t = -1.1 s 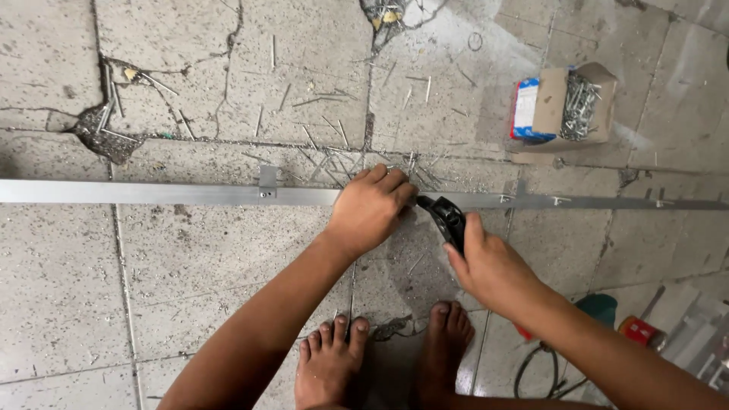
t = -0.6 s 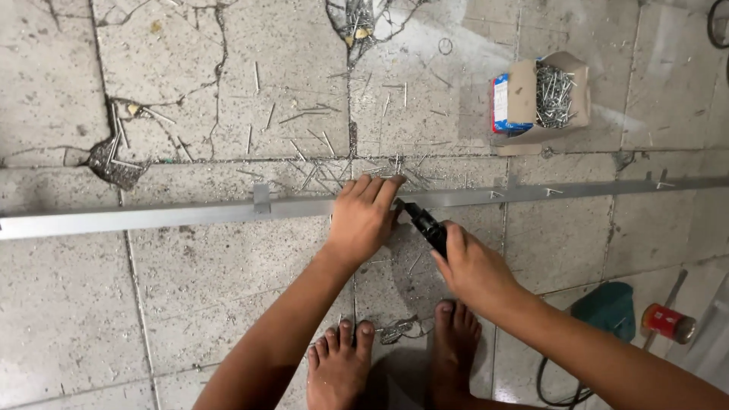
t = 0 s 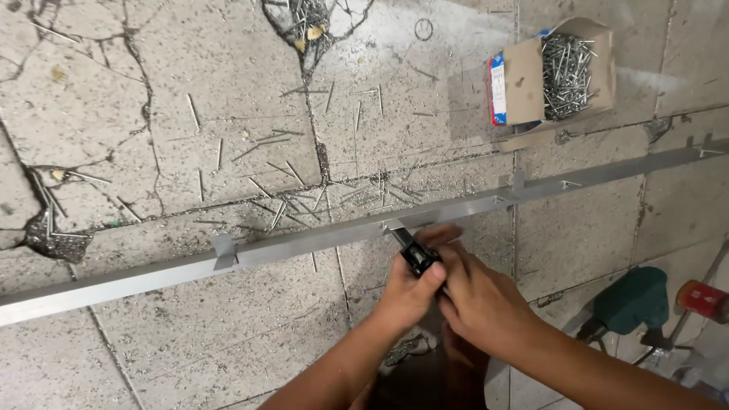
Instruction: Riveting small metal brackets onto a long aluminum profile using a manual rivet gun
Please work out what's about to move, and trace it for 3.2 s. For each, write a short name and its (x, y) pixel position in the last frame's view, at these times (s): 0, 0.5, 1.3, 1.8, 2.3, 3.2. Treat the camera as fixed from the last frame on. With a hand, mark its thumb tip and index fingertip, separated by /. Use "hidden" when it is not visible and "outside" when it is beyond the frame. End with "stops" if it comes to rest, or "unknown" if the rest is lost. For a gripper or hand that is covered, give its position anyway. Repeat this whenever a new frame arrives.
black manual rivet gun with red handles: (423, 262) (447, 263) (450, 259) (462, 259) (514, 261) (435, 372)
left hand: (441, 269)/(453, 236) (422, 256)/(449, 252) (421, 242)/(457, 247) (434, 231)/(466, 239) (537, 307)/(500, 276) (440, 404)/(439, 356)
right hand: (441, 292)/(439, 253) (477, 301)/(475, 289) (478, 302)/(482, 281) (478, 304)/(487, 284) (517, 314)/(517, 309) (557, 84)/(561, 68)

